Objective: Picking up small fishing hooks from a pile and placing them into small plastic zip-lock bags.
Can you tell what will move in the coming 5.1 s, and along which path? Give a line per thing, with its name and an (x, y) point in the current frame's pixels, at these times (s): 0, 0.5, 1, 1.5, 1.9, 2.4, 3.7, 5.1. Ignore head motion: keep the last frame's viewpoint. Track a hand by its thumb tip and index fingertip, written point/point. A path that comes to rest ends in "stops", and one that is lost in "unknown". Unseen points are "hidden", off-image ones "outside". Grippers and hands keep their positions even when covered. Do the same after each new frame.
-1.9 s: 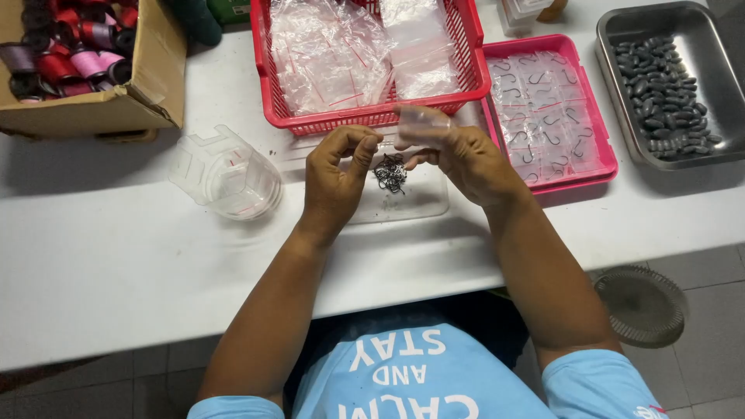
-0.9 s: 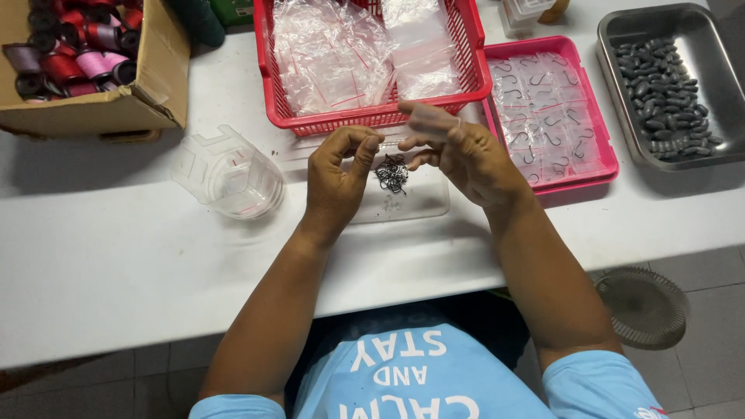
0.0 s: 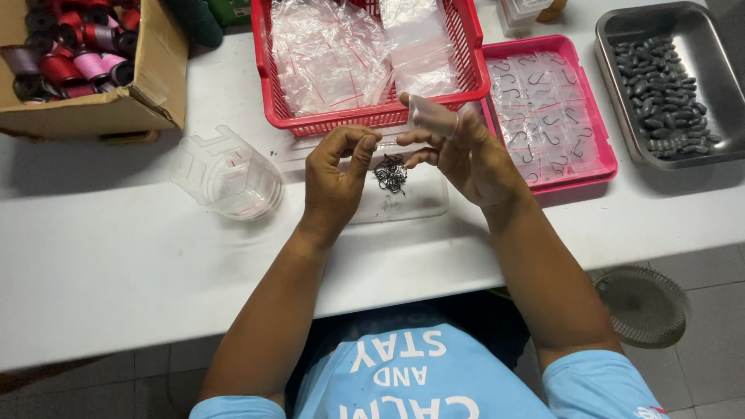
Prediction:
small clear zip-lock bag: (434, 118) (406, 143) (395, 163) (341, 133) (342, 134) (345, 134) (347, 134) (358, 140)
left hand: (372, 132)/(375, 146) (414, 168)/(401, 130) (413, 175)/(400, 144) (323, 122)/(354, 127) (325, 121)/(360, 117) (330, 122)/(359, 114) (333, 122)/(360, 112) (344, 127)/(371, 119)
right hand: (476, 109)/(408, 110) (418, 158)/(384, 143) (434, 184)/(384, 170) (411, 145)/(398, 131) (391, 178)/(390, 165) (395, 167)/(392, 162) (407, 159)/(397, 152) (399, 150)/(397, 141)

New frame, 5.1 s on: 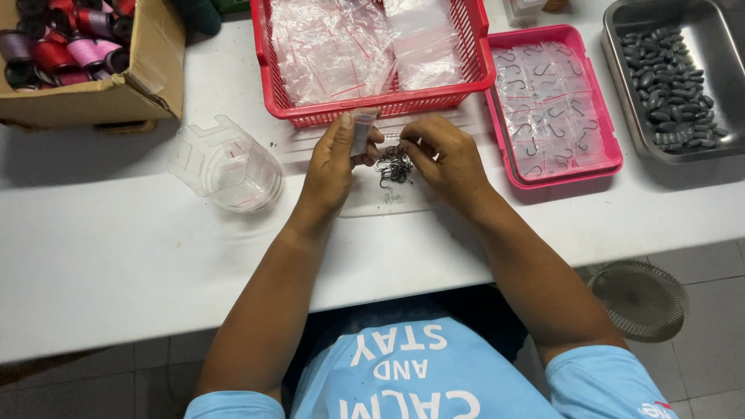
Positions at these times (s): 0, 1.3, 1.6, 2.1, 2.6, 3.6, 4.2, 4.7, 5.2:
small clear zip-lock bag: (361, 132) (384, 151) (390, 156) (391, 155) (356, 131) (359, 138) (369, 143) (361, 138) (363, 140)
small black fishing hook: (398, 143) (420, 124) (412, 133) hidden hidden hidden hidden hidden hidden
left hand: (347, 118)/(374, 110) (377, 133)/(401, 127) (383, 137)/(411, 142) (384, 137)/(412, 139) (339, 115)/(370, 105) (348, 117)/(374, 113) (360, 121)/(387, 123) (350, 118)/(377, 116) (350, 118)/(378, 116)
right hand: (402, 141)/(400, 133) (431, 116)/(427, 113) (425, 122)/(421, 118) (411, 132)/(402, 127) (417, 126)/(409, 119) (398, 165)/(395, 144) (404, 171)/(402, 161) (407, 159)/(409, 154) (399, 162)/(397, 158)

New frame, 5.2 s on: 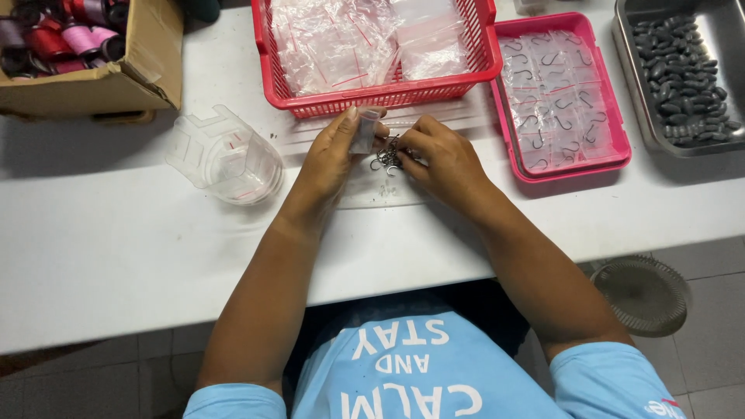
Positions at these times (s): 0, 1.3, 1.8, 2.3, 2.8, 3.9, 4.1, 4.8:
small clear zip-lock bag: (365, 132) (365, 131) (367, 136) (370, 137) (364, 132) (407, 146) (398, 144) (401, 141)
left hand: (352, 109)/(380, 107) (354, 109)/(385, 106) (364, 115)/(386, 121) (363, 113)/(383, 124) (357, 110)/(379, 112) (404, 139)/(424, 137) (417, 158)/(426, 140) (413, 156)/(418, 141)
right hand: (402, 155)/(400, 150) (405, 142)/(402, 138) (375, 172)/(392, 141) (384, 162)/(391, 143) (394, 161)/(389, 143) (405, 138)/(399, 118) (406, 131)/(403, 118) (412, 134)/(412, 125)

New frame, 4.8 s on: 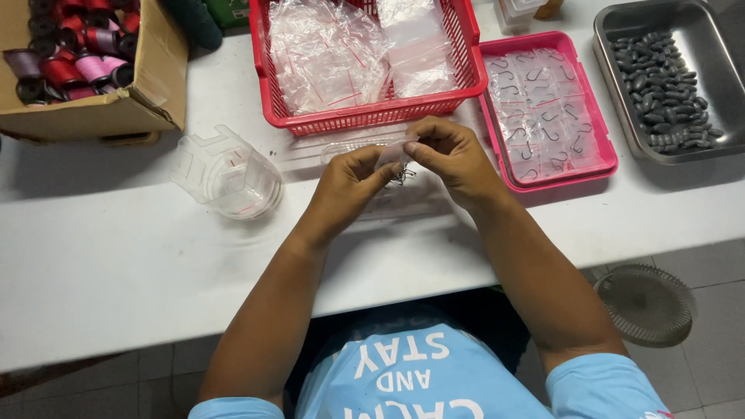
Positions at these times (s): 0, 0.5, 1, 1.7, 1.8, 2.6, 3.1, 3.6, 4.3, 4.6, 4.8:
left hand: (404, 169)/(409, 154) (396, 152)/(396, 147) (398, 157)/(396, 151) (393, 154)/(392, 149) (394, 153)/(393, 150) (394, 156)/(393, 153) (396, 155)/(395, 152) (396, 157)/(394, 153) (398, 158)/(394, 154) (401, 162)/(397, 157) (403, 166)/(397, 160)
right hand: (404, 148)/(403, 140) (397, 152)/(397, 145) (398, 157)/(399, 150) (395, 156)/(396, 147) (394, 157)/(396, 149) (396, 156)/(396, 149) (401, 156)/(401, 150) (402, 156)/(402, 152) (400, 156)/(399, 149) (401, 158)/(403, 152) (404, 161)/(406, 156)

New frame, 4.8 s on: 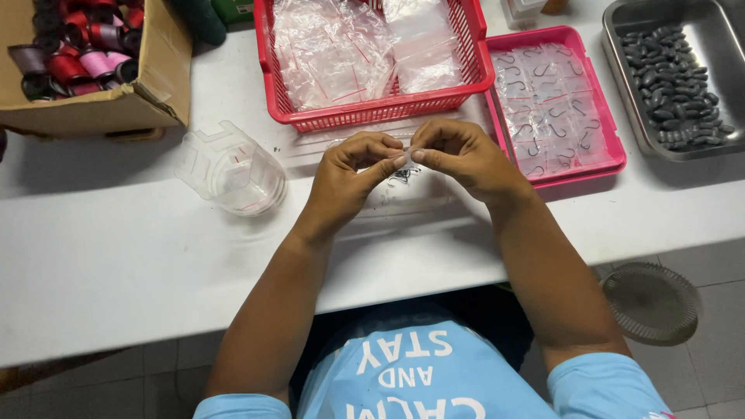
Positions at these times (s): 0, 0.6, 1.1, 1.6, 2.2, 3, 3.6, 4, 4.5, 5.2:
small clear zip-lock bag: (406, 161) (406, 164) (406, 156) (410, 140) (411, 144) (451, 159) (449, 184) (449, 153) (590, 85) (558, 121)
left hand: (408, 162)/(402, 156) (406, 156)/(403, 153) (407, 158)/(406, 151) (403, 166)/(401, 151) (408, 164)/(402, 152) (380, 135)/(381, 125) (378, 133)/(380, 129) (380, 135)/(383, 130) (387, 140)/(387, 136) (385, 141)/(388, 137)
right hand: (409, 157)/(411, 153) (409, 154)/(409, 148) (404, 164)/(405, 146) (423, 139)/(423, 138) (423, 139)/(427, 140) (449, 155)/(451, 164) (426, 180)/(427, 182) (447, 156)/(438, 146) (586, 72)/(588, 75) (564, 110)/(562, 108)

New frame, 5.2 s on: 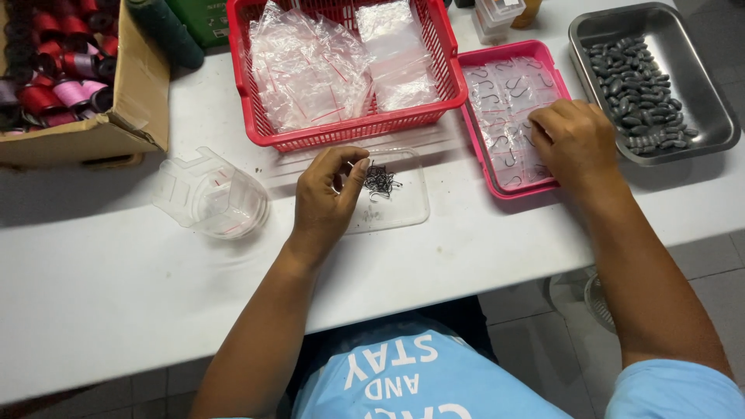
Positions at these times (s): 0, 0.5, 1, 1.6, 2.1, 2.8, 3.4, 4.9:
left hand: (364, 163)/(367, 158) (369, 164)/(371, 161) (379, 168)/(380, 165) (381, 170)/(382, 166) (382, 174)/(384, 171) (386, 176)/(386, 174) (360, 192)/(363, 178) (217, 212)/(223, 179)
right hand: (537, 123)/(536, 121) (533, 125)/(536, 125) (507, 135)/(506, 110) (504, 135)/(498, 121) (534, 131)/(529, 116) (549, 127)/(542, 112) (592, 115)/(579, 111) (582, 118)/(567, 118)

